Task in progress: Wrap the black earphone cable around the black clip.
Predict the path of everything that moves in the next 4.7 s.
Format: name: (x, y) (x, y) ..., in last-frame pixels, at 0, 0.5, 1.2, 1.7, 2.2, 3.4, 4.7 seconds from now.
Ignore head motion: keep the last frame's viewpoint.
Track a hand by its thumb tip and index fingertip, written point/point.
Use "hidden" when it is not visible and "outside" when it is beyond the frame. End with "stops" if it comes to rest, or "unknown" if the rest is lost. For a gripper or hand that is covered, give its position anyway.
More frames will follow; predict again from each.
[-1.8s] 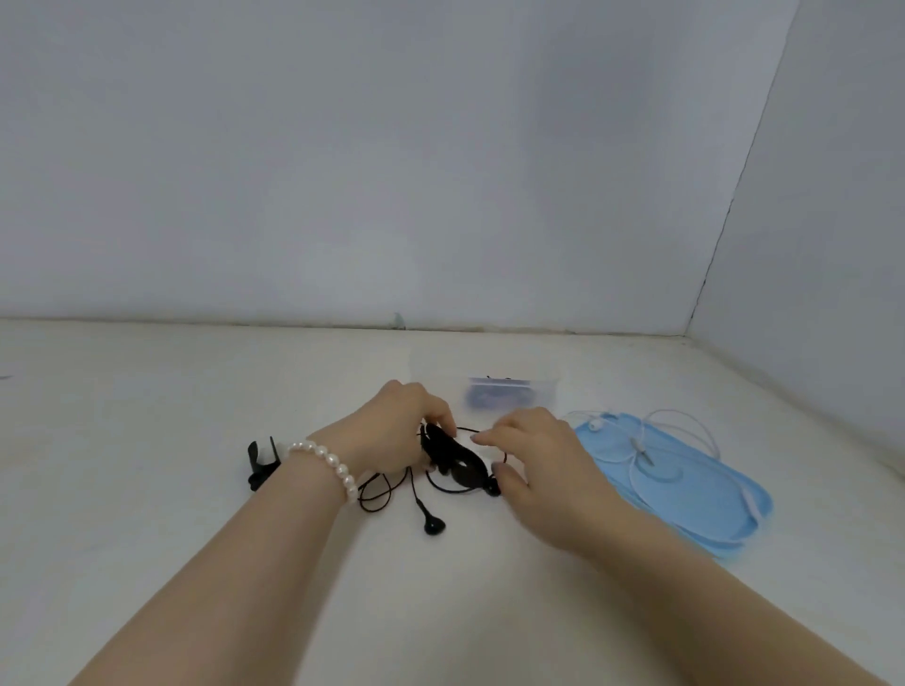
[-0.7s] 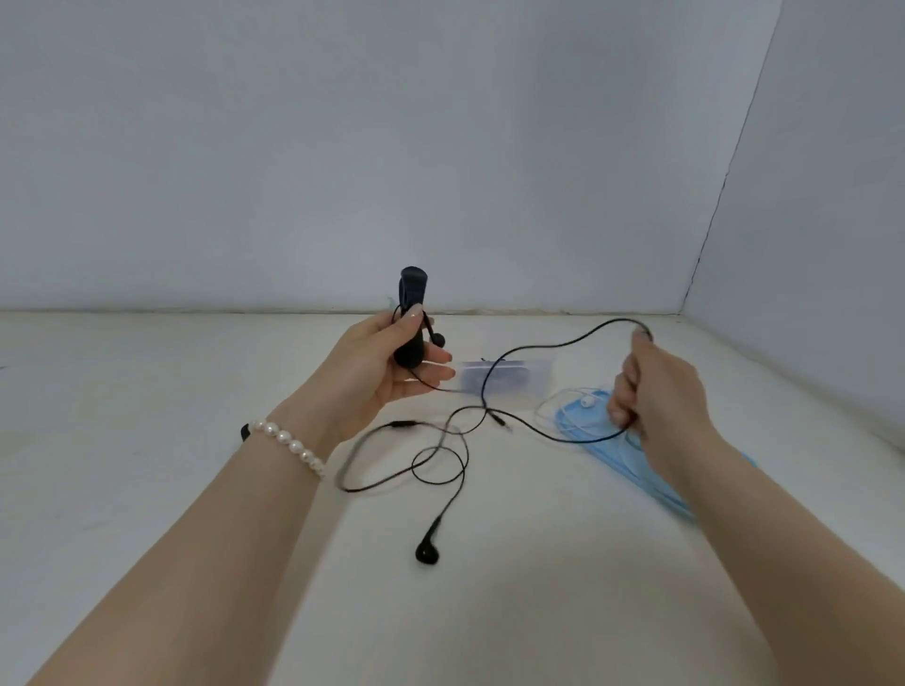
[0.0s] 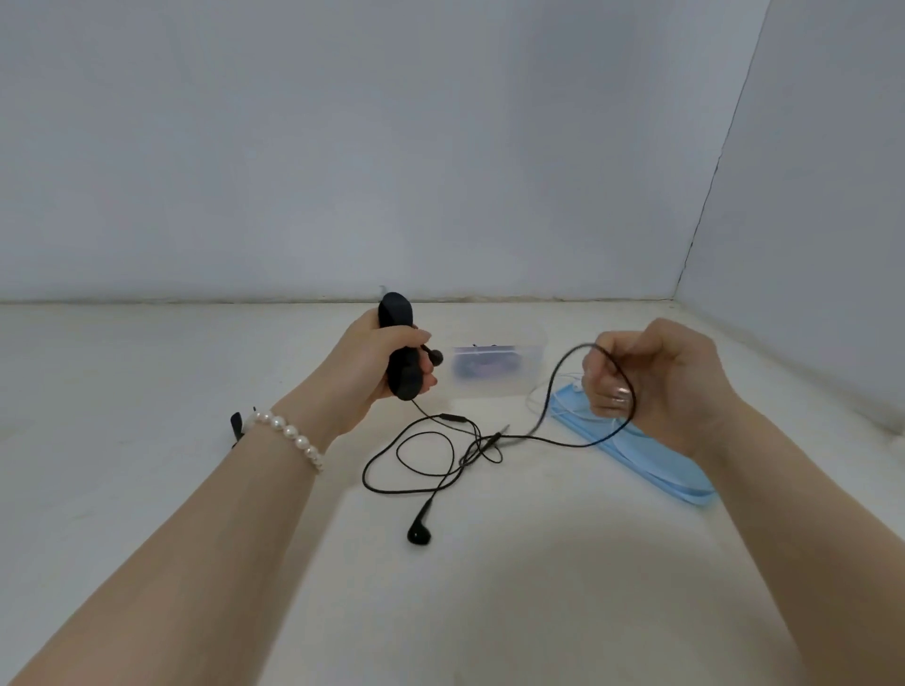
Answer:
black clip: (400, 348) (413, 350) (440, 367) (467, 336) (474, 380) (442, 345) (490, 398)
black wired earphones: (484, 441) (476, 461) (480, 440) (482, 439) (506, 445) (504, 436) (508, 436)
left hand: (423, 337)/(418, 335) (445, 331)/(429, 333) (441, 319)/(441, 349) (452, 329)/(469, 344) (471, 392)/(520, 381) (460, 343)/(462, 357) (505, 402)/(507, 415)
right hand: (620, 345)/(598, 383) (468, 494)/(536, 496) (548, 345)/(543, 355) (539, 352)/(531, 364) (525, 354)/(529, 373) (578, 342)/(568, 363) (565, 352)/(564, 370)

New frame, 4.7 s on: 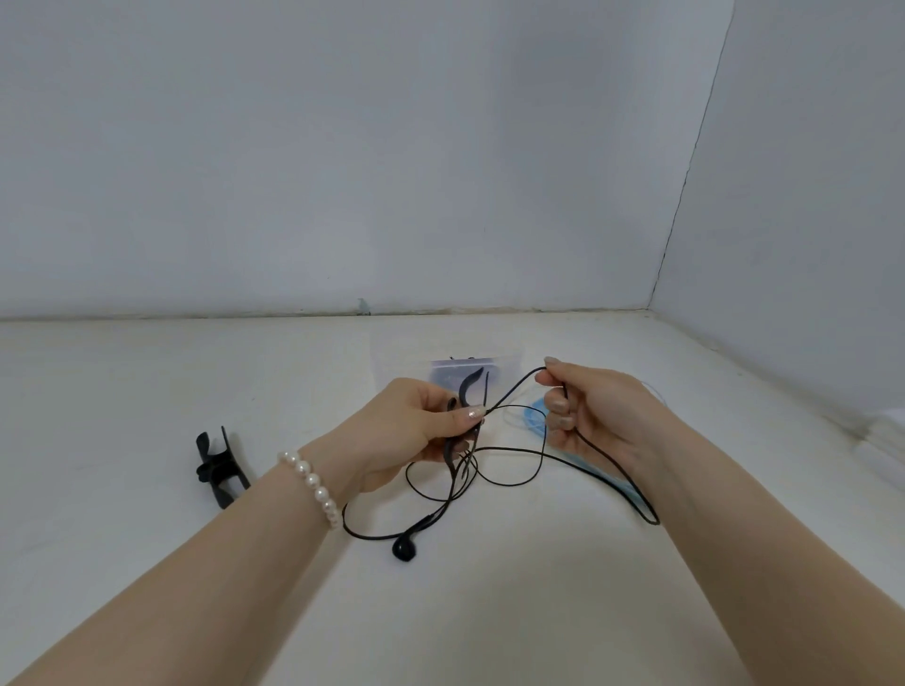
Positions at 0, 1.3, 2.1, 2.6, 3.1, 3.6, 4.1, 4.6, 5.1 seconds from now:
black clip: (465, 412) (460, 397) (478, 385) (505, 423) (509, 427) (495, 414) (488, 425) (458, 366) (473, 373)
black wired earphones: (484, 450) (480, 449) (454, 475) (487, 451) (492, 451) (490, 452) (482, 455) (456, 473) (462, 469)
left hand: (480, 415)/(482, 429) (451, 374)/(450, 395) (465, 363)/(473, 402) (497, 396)/(506, 413) (502, 401)/(513, 419) (486, 392)/(498, 403) (474, 396)/(466, 415) (442, 353)/(454, 378) (457, 362)/(473, 379)
right hand: (540, 363)/(539, 382) (516, 377)/(485, 377) (450, 447)/(447, 495) (505, 412)/(533, 427) (539, 413)/(533, 422) (538, 388)/(519, 389) (528, 399)/(525, 414) (439, 451)/(431, 468) (465, 467)/(466, 481)

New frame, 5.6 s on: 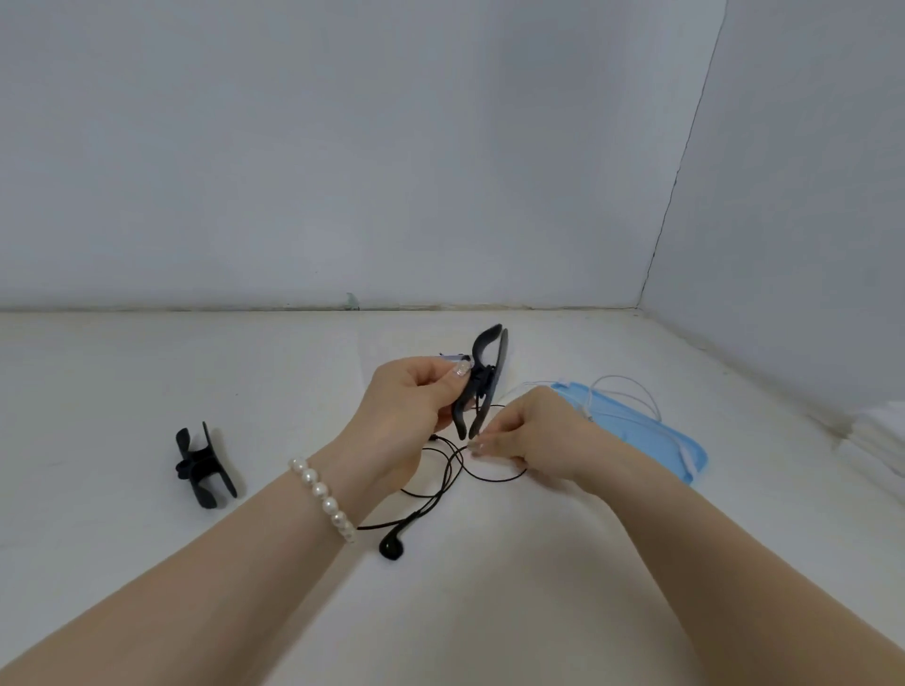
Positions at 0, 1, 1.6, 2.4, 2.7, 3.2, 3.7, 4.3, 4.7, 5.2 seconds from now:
black clip: (481, 380) (460, 390) (490, 413) (470, 440) (448, 372) (453, 353) (486, 447) (452, 356) (497, 413) (470, 438)
black wired earphones: (457, 455) (442, 474) (481, 465) (492, 450) (454, 433) (474, 442) (571, 456) (518, 484) (542, 484) (550, 451)
left hand: (465, 368)/(478, 388) (448, 373)/(447, 396) (482, 402)/(483, 415) (466, 411)/(456, 430) (434, 354)/(435, 374) (445, 349)/(451, 365) (482, 427)/(479, 435) (440, 347)/(449, 361) (486, 397)/(488, 412) (467, 412)/(462, 425)
right hand: (463, 443)/(488, 457) (457, 459)/(434, 471) (496, 433)/(521, 455) (516, 401)/(528, 419) (459, 442)/(427, 448) (461, 454)/(464, 480) (521, 411)/(529, 417) (449, 451)/(431, 478) (483, 432)/(502, 465) (520, 397)/(525, 412)

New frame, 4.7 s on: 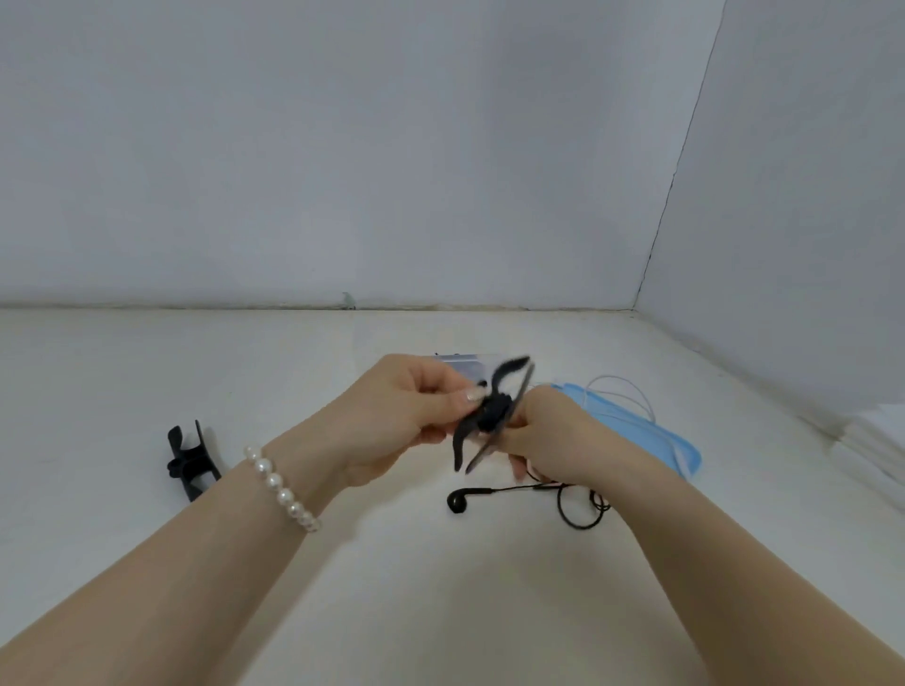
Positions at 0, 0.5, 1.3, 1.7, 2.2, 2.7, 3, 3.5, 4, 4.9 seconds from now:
black clip: (492, 413) (465, 438) (457, 357) (471, 444) (450, 386) (462, 340) (450, 335) (471, 418) (492, 454) (454, 416)
black wired earphones: (537, 485) (545, 452) (515, 487) (557, 467) (521, 486) (487, 510) (511, 479) (535, 446) (545, 470) (518, 430)
left hand: (482, 397)/(484, 412) (462, 412)/(457, 425) (448, 351)/(453, 368) (467, 425)/(465, 432) (437, 365)/(433, 384) (441, 333)/(451, 345) (432, 330)/(447, 343) (465, 401)/(460, 411) (487, 440)/(497, 449) (447, 386)/(436, 402)
right hand: (479, 432)/(497, 466) (516, 398)/(520, 412) (457, 454)/(439, 473) (524, 410)/(504, 420) (449, 452)/(454, 485) (413, 454)/(453, 503) (442, 444)/(471, 496) (527, 403)/(511, 395) (536, 421)/(515, 428) (495, 416)/(504, 424)

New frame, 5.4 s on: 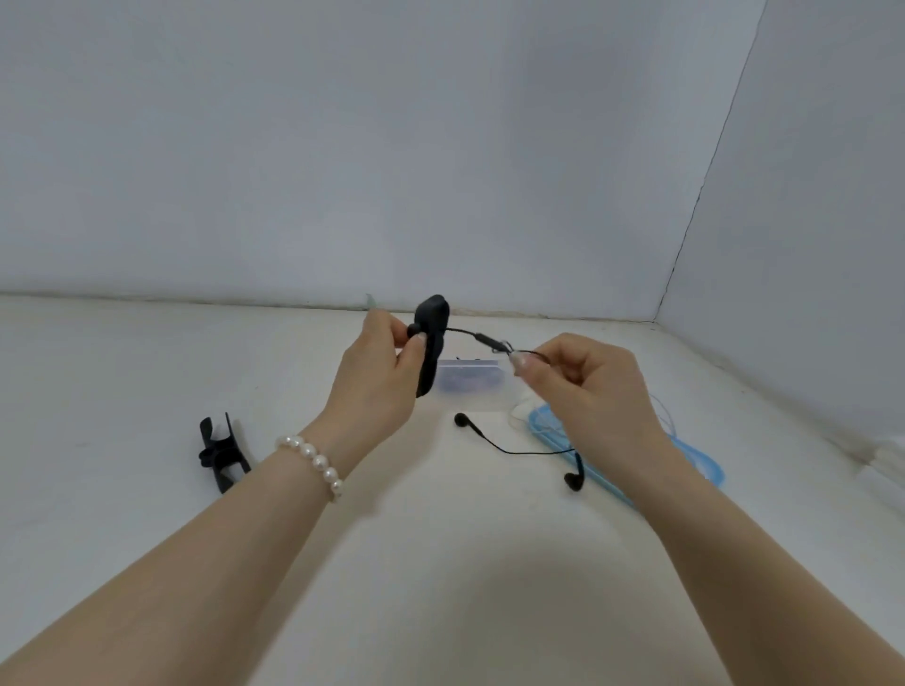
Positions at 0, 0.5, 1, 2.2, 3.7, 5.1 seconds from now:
black clip: (428, 344) (376, 331) (470, 355) (522, 432) (448, 354) (453, 342)
black wired earphones: (516, 368) (477, 416) (510, 435) (567, 484) (500, 425) (520, 428)
left hand: (412, 324)/(405, 337) (358, 315)/(360, 341) (453, 338)/(449, 352) (515, 410)/(519, 420) (432, 333)/(431, 353) (436, 330)/(437, 344)
right hand: (511, 356)/(522, 381) (554, 512)/(545, 505) (544, 338)/(535, 324) (526, 415)/(542, 436) (497, 444)/(467, 451) (471, 414)/(472, 439)

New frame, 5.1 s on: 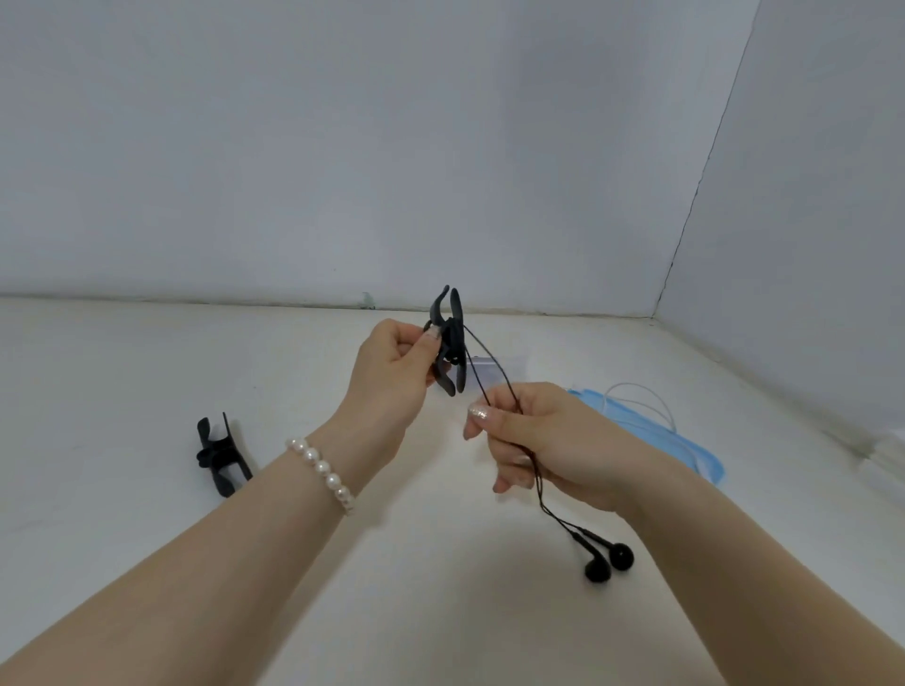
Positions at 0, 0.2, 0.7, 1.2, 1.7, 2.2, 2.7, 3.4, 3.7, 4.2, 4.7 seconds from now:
black clip: (450, 339) (440, 338) (404, 322) (499, 370) (512, 459) (505, 439) (495, 450) (467, 364) (464, 360) (488, 371) (508, 459)
black wired earphones: (518, 424) (490, 419) (447, 444) (529, 425) (563, 404) (569, 402) (567, 399) (470, 440) (479, 434) (494, 432) (545, 428)
left hand: (433, 327)/(433, 341) (422, 326)/(426, 340) (391, 313)/(402, 320) (484, 350)/(493, 370) (509, 435)/(506, 444) (495, 416)/(491, 425) (489, 425)/(487, 432) (450, 349)/(451, 370) (446, 350)/(449, 365) (472, 361)/(480, 376) (505, 435)/(503, 446)
right hand: (468, 411)/(469, 436) (444, 403)/(458, 444) (437, 466)/(439, 502) (515, 437)/(532, 462) (568, 414)/(576, 417) (586, 403)/(592, 413) (589, 365)/(622, 392) (474, 472)/(453, 487) (484, 471)/(464, 487) (496, 465)/(484, 480) (550, 434)/(542, 432)

